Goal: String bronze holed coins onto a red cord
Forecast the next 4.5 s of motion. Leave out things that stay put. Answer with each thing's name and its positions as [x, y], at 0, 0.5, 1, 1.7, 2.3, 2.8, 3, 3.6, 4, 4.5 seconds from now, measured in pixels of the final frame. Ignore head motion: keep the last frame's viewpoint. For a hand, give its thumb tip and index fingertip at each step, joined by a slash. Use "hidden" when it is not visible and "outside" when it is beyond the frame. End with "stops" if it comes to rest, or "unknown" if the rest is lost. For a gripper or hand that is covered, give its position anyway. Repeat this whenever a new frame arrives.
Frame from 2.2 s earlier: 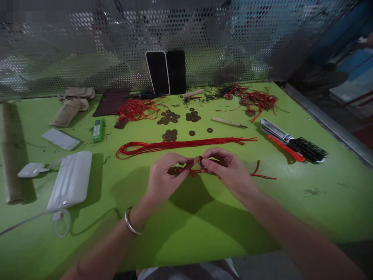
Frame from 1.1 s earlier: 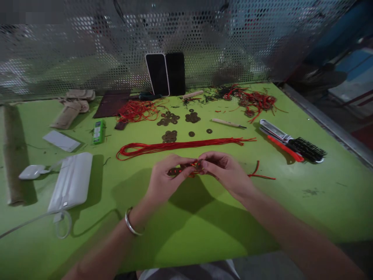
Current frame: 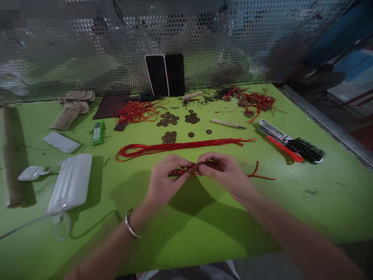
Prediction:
left hand: [190, 170]/[195, 167] [197, 171]/[198, 171] [198, 175]/[196, 173] [191, 170]/[192, 167] [194, 170]/[195, 168] [192, 170]/[191, 172] [192, 169]/[192, 171] [200, 176]/[200, 164] [194, 178]/[193, 168] [182, 176]/[184, 169]
right hand: [198, 169]/[197, 163] [198, 169]/[199, 162] [197, 174]/[196, 168] [198, 168]/[197, 161] [197, 168]/[200, 170] [196, 169]/[198, 163] [195, 170]/[197, 167] [203, 171]/[198, 169] [215, 164]/[213, 164] [222, 163]/[223, 161]

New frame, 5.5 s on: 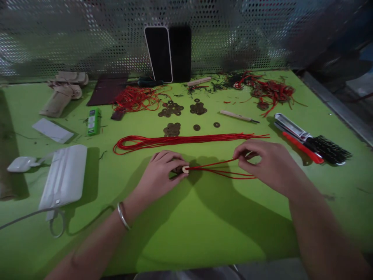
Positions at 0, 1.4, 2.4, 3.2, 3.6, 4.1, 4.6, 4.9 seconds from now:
red cord strung with bronze coins: [186, 169] [188, 168] [185, 167] [183, 168] stops
left hand: [186, 174]/[188, 164] [187, 172]/[189, 159] [185, 172]/[185, 163] [163, 171]/[164, 158] [170, 172]/[172, 163] [169, 175]/[172, 161] [172, 174]/[172, 160] [166, 173]/[167, 160]
right hand: [238, 159]/[234, 159] [206, 171]/[200, 169] [223, 172]/[222, 171] [224, 170]/[223, 170] [220, 169]/[217, 169] [204, 167]/[201, 165] [195, 170]/[192, 166] [197, 170]/[193, 166]

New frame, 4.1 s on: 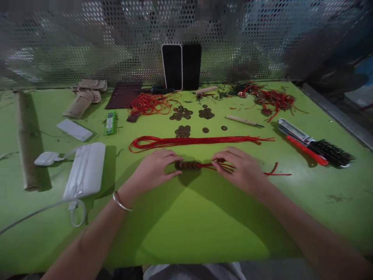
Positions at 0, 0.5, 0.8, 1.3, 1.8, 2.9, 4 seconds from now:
left hand: [181, 171]/[183, 159] [184, 170]/[183, 158] [179, 170]/[179, 158] [177, 170]/[180, 162] [179, 168]/[177, 161] [182, 172]/[177, 161] [177, 97]/[176, 83]
right hand: [215, 164]/[212, 162] [206, 168]/[202, 164] [207, 167]/[203, 164] [207, 166]/[203, 165] [207, 167]/[204, 166] [206, 167]/[205, 166] [204, 166]/[202, 165]

